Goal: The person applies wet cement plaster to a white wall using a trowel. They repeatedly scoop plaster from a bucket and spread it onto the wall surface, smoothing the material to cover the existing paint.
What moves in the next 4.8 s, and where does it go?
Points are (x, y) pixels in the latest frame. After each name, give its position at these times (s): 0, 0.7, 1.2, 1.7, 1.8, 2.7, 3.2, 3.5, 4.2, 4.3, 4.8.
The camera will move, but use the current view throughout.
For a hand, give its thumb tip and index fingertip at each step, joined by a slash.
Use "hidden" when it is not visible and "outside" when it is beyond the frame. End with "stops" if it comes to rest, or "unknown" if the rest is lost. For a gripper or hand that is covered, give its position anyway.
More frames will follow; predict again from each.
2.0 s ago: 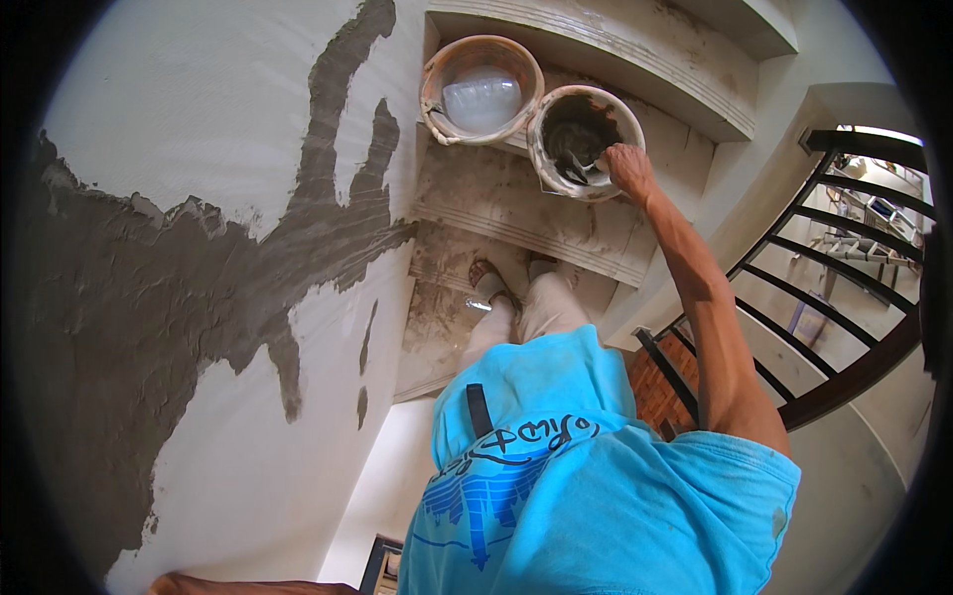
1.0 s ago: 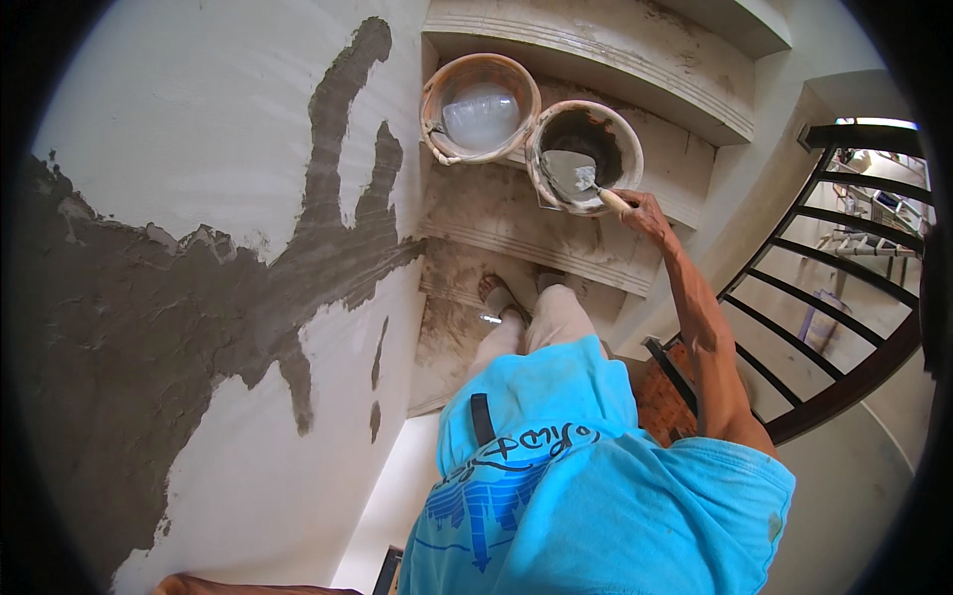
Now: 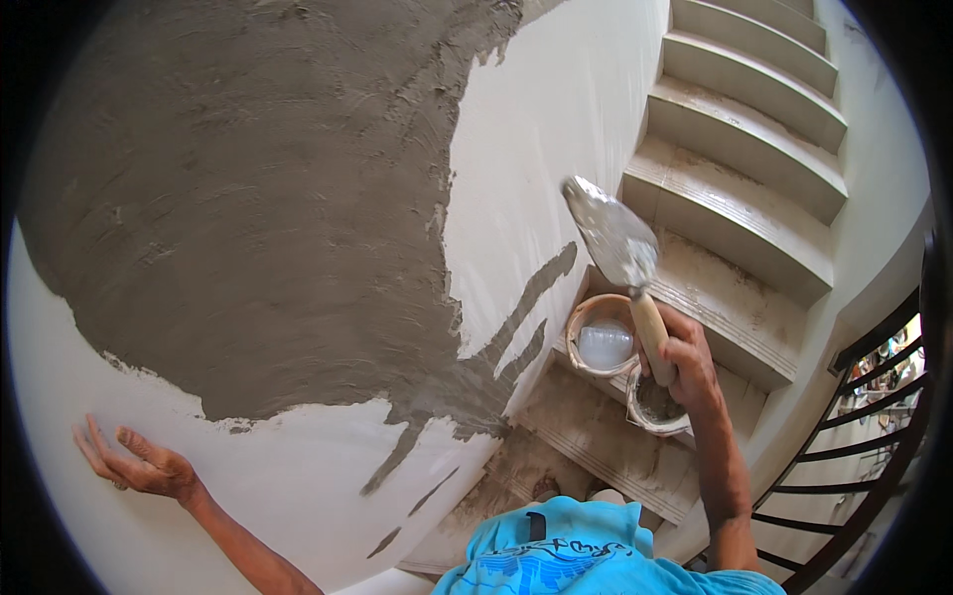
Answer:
metal trowel with wooden handle: (633, 268) (512, 119) (435, 165) (460, 190) (462, 160) (449, 166) (450, 162) (431, 214) (433, 202) (459, 168) (449, 195)
left hand: (119, 432)/(88, 414) (122, 469)/(94, 450) stops
right hand: (668, 349)/(635, 313) (576, 228)/(576, 153) (478, 285)/(469, 207) (533, 300)/(522, 234) (534, 277)/(528, 209) (509, 270)/(505, 205) (507, 273)/(508, 205) (492, 311)/(486, 251) (503, 292)/(495, 230) (515, 271)/(515, 207) (508, 292)/(503, 232)

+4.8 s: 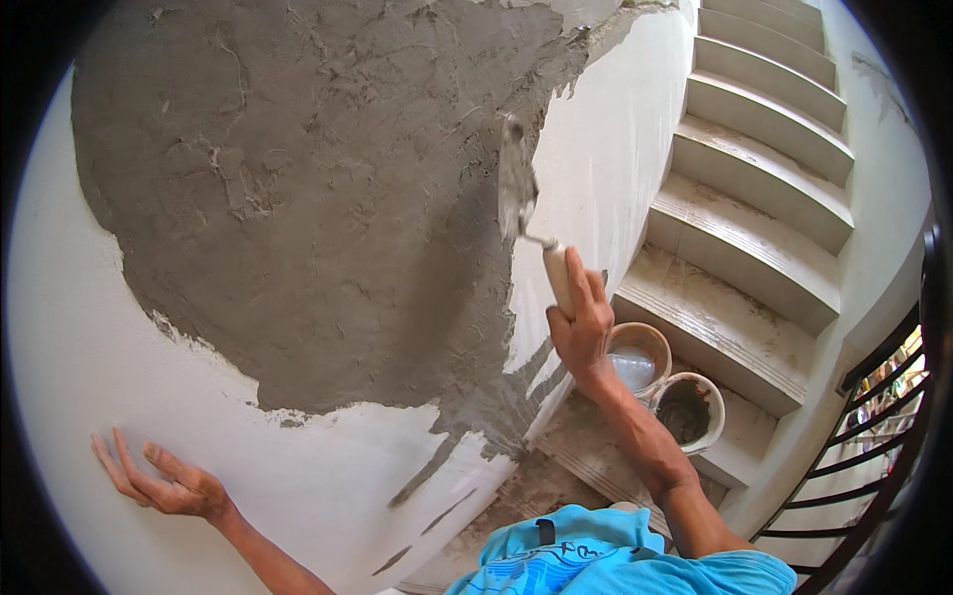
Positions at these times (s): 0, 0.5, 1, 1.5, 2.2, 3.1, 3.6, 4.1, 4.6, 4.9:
metal trowel with wooden handle: (521, 211) (494, 236) (451, 277) (432, 279) (458, 295) (521, 119) (426, 161) (416, 159) (394, 174) (404, 100)
right hand: (566, 305)/(572, 248) (555, 316)/(552, 262) (527, 332)/(512, 297) (525, 327)/(499, 294) (536, 350)/(521, 309) (572, 232)/(580, 159) (533, 243)/(504, 184) (532, 241)/(499, 176) (514, 231)/(477, 189) (521, 197)/(484, 131)

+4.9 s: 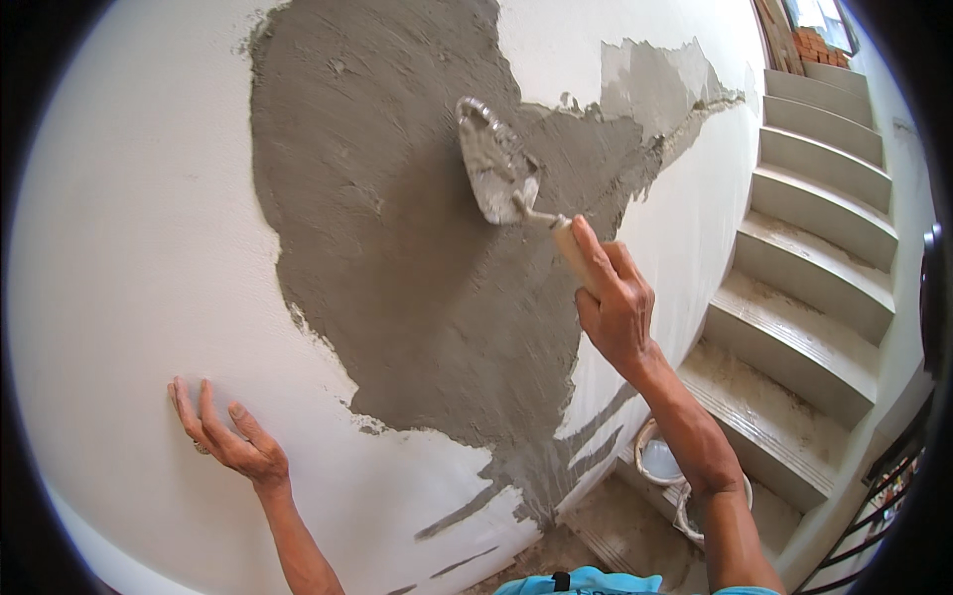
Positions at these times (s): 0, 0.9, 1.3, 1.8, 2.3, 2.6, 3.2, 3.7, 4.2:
metal trowel with wooden handle: (515, 193) (480, 128) (486, 231) (654, 447) (715, 510) (712, 506) (711, 516) (716, 503) (711, 501)
left hand: (227, 407)/(203, 380) (232, 409)/(207, 382) (230, 408)/(205, 380) (212, 390)/(188, 373) (217, 392)/(177, 372) (201, 385)/(153, 370) (200, 383)/(151, 368) (176, 376)/(143, 368) (173, 372)/(140, 364)
right hand: (594, 284)/(574, 229) (572, 200)/(536, 149) (596, 287)/(559, 245) (677, 506)/(686, 473) (729, 536)/(727, 539) (717, 519)/(716, 535) (714, 522)/(718, 529) (733, 510)/(732, 512) (724, 512)/(724, 513)

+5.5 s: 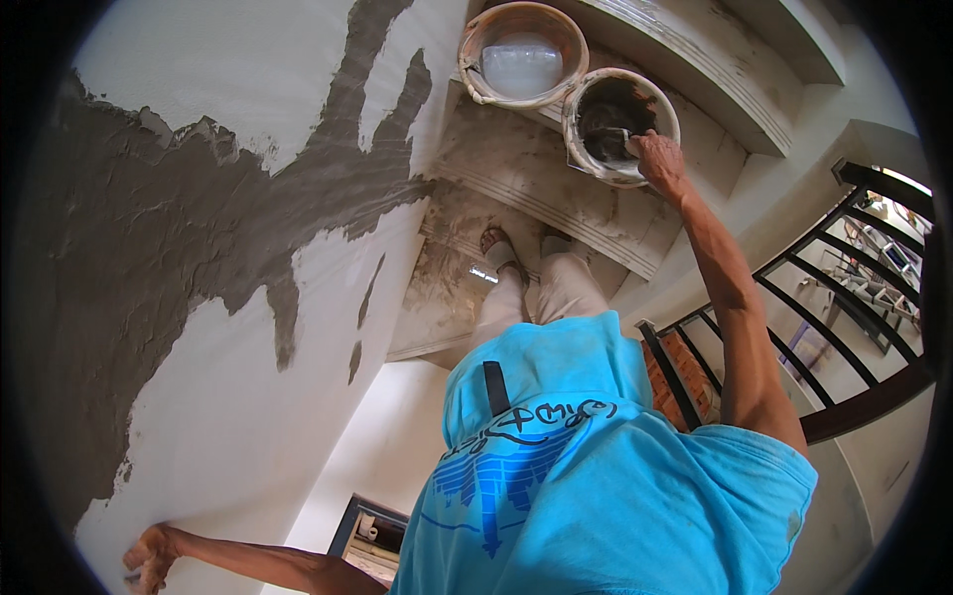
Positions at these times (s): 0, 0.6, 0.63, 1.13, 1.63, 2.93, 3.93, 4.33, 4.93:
left hand: (119, 549)/(125, 572) (130, 557)/(128, 574) (136, 554)/(132, 572) (331, 315)/(314, 278) (329, 299)/(323, 256) (387, 353)/(387, 340) (415, 400)/(416, 390) (416, 399)/(417, 387) (409, 373)/(408, 362)
right hand: (647, 153)/(637, 145) (651, 149)/(652, 148) (652, 150)/(653, 148) (653, 153)/(651, 149) (651, 156)/(651, 152) (649, 146)/(650, 147) (645, 142)/(646, 136) (640, 148)/(648, 154) (654, 179)/(646, 187)

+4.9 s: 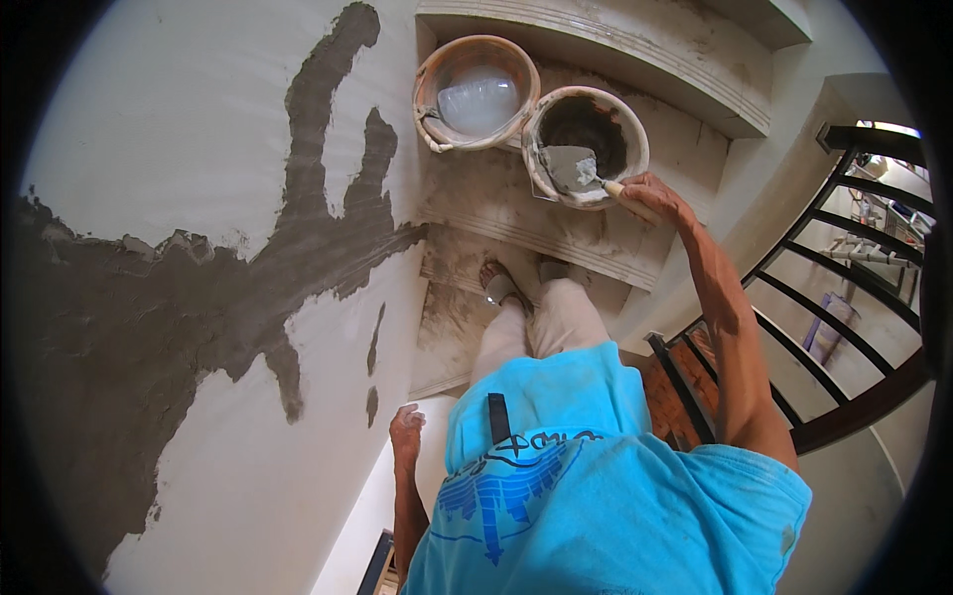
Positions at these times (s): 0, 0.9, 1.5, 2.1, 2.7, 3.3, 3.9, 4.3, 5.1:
metal trowel with wooden handle: (585, 174) (487, 171) hidden hidden hidden hidden hidden hidden hidden
left hand: (418, 416)/(417, 406) (234, 483)/(221, 476) outside stops
right hand: (626, 194)/(622, 202) (558, 261)/(509, 210) (145, 221)/(83, 120) unknown

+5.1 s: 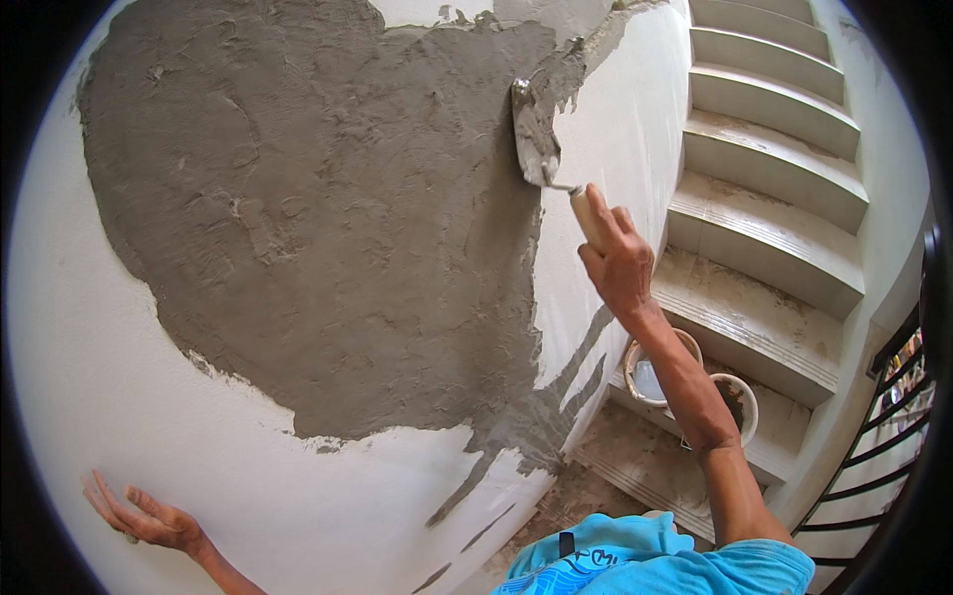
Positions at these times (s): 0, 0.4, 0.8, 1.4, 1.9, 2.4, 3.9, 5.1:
metal trowel with wooden handle: (542, 164) (533, 207) (512, 247) (505, 269) (494, 280) (492, 150) (435, 172) (448, 102)
right hand: (591, 249)/(591, 189) (588, 286)/(587, 228) (565, 323)/(561, 268) (569, 326)/(560, 276) (562, 335)/(549, 289) (558, 245)/(550, 178) (529, 251)/(506, 184) (544, 195)/(521, 120)

